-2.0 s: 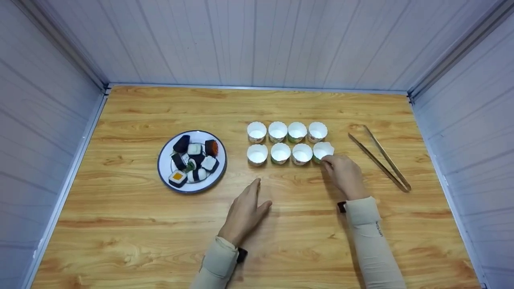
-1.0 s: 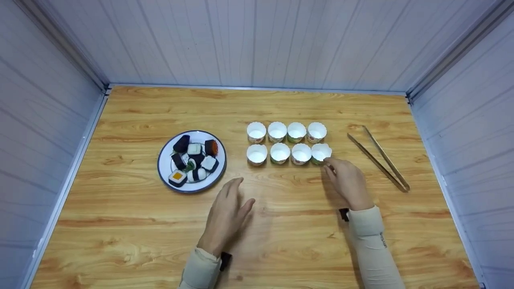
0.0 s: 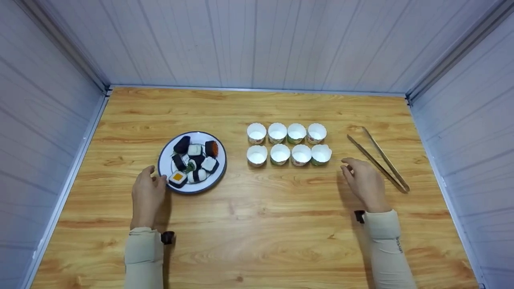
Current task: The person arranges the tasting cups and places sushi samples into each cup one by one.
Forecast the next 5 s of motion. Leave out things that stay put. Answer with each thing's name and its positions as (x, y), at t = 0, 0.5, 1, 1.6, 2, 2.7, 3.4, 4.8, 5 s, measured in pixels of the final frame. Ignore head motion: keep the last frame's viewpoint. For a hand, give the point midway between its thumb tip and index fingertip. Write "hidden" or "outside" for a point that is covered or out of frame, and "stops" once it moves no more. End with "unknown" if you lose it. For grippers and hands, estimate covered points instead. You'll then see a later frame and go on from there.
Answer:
metal tongs: (381, 162) (381, 162) (375, 151) (375, 151) (376, 140) (323, 134) (257, 158) (231, 171) (233, 169)
right hand: (340, 162) (363, 152) (377, 157) (377, 158) (377, 148) (330, 143) (270, 164) (244, 176) (246, 173)

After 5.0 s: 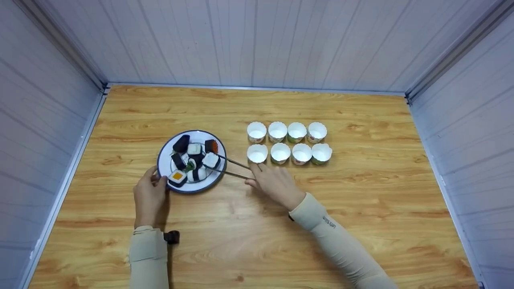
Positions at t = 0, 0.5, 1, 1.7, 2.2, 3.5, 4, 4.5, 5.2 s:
metal tongs: (235, 169) (256, 154) (280, 140) (281, 142) (281, 141) (236, 149) (235, 149) (239, 149) (256, 146)
square sushi roll with white top: (211, 161) (232, 142) (257, 127) stops
sushi with red roe: (211, 146) (211, 146) (211, 146) (211, 146) (211, 146) (211, 146) (211, 147) (213, 146) (229, 139)
right hand: (246, 172) (267, 162) (288, 149) (289, 147) (288, 148) (244, 151) (243, 151) (246, 151) (262, 147)

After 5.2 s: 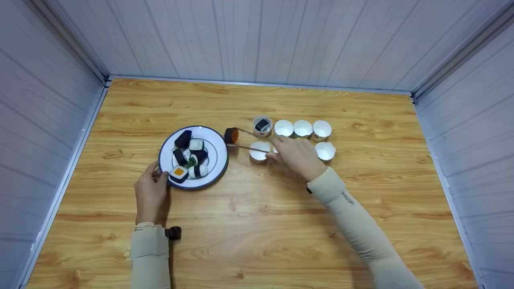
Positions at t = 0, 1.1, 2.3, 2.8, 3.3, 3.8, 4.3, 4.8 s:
metal tongs: (259, 144) (310, 137) (287, 140) (251, 159) (232, 174) (227, 176) (236, 174) (273, 157)
sushi with red roe: (231, 136) (285, 125) (282, 131) stops
white nigiri with seaweed band: (198, 171) (198, 171) (198, 171) (198, 171) (198, 171) (198, 171) (205, 168) (243, 145)
right hand: (265, 145) (316, 145) (292, 145) (260, 164) (241, 177) (237, 178) (243, 176) (280, 162)

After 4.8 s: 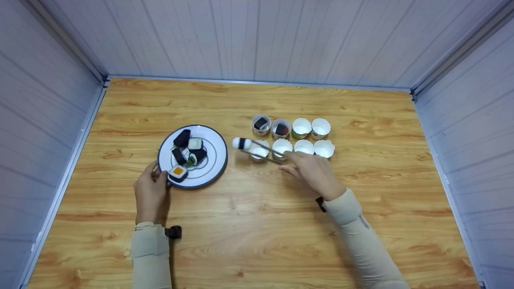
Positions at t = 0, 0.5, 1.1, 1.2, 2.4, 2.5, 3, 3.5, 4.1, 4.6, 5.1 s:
metal tongs: (271, 156) (319, 142) (325, 141) (326, 140) (266, 149) (257, 151) (227, 164) (219, 164) (219, 165) (221, 163) (257, 153)
white nigiri with seaweed band: (242, 144) (291, 124) (303, 125) stops
cone hand roll with green filling: (196, 157) (196, 157) (196, 157) (196, 157) (196, 157) (196, 157) (196, 157) (196, 156) (197, 155) (200, 154) (235, 139)
right hand: (278, 161) (321, 149) (330, 150) (330, 149) (272, 154) (263, 157) (236, 170) (228, 172) (229, 172) (232, 171) (267, 162)

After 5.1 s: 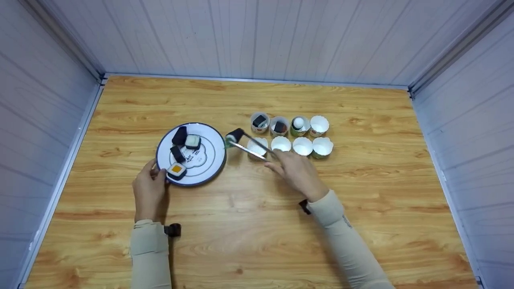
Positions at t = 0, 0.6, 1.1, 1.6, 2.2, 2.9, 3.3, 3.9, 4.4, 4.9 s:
metal tongs: (255, 150) (330, 136) (338, 138) (339, 139) (338, 136) (253, 143) (218, 146) (217, 148) (247, 147) (282, 154)
cone hand roll with green filling: (234, 136) (312, 117) (322, 121) stops
square sushi roll with pale green top: (193, 142) (193, 142) (193, 142) (193, 142) (193, 142) (193, 142) (193, 142) (195, 142) (222, 138) (258, 143)
right hand: (266, 159) (334, 146) (344, 151) (345, 150) (342, 147) (261, 146) (230, 151) (224, 151) (254, 152) (289, 162)

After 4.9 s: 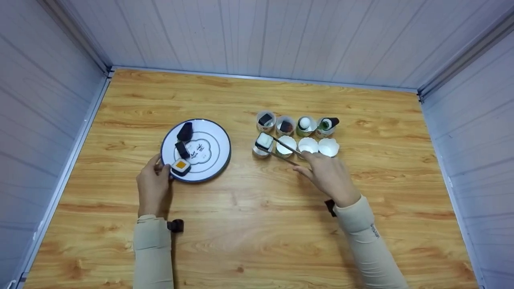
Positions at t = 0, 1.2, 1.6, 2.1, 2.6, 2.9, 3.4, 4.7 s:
metal tongs: (288, 154) (264, 157) (230, 157) (205, 158) (203, 158) (208, 157) (235, 154) (306, 159)
narrow seaweed-wrapped sushi: (182, 150) (182, 150) (182, 150) (182, 150) (183, 150) (188, 148) (214, 143) (289, 143)
right hand: (295, 163) (273, 164) (240, 161) (214, 164) (210, 165) (216, 164) (242, 161) (314, 173)

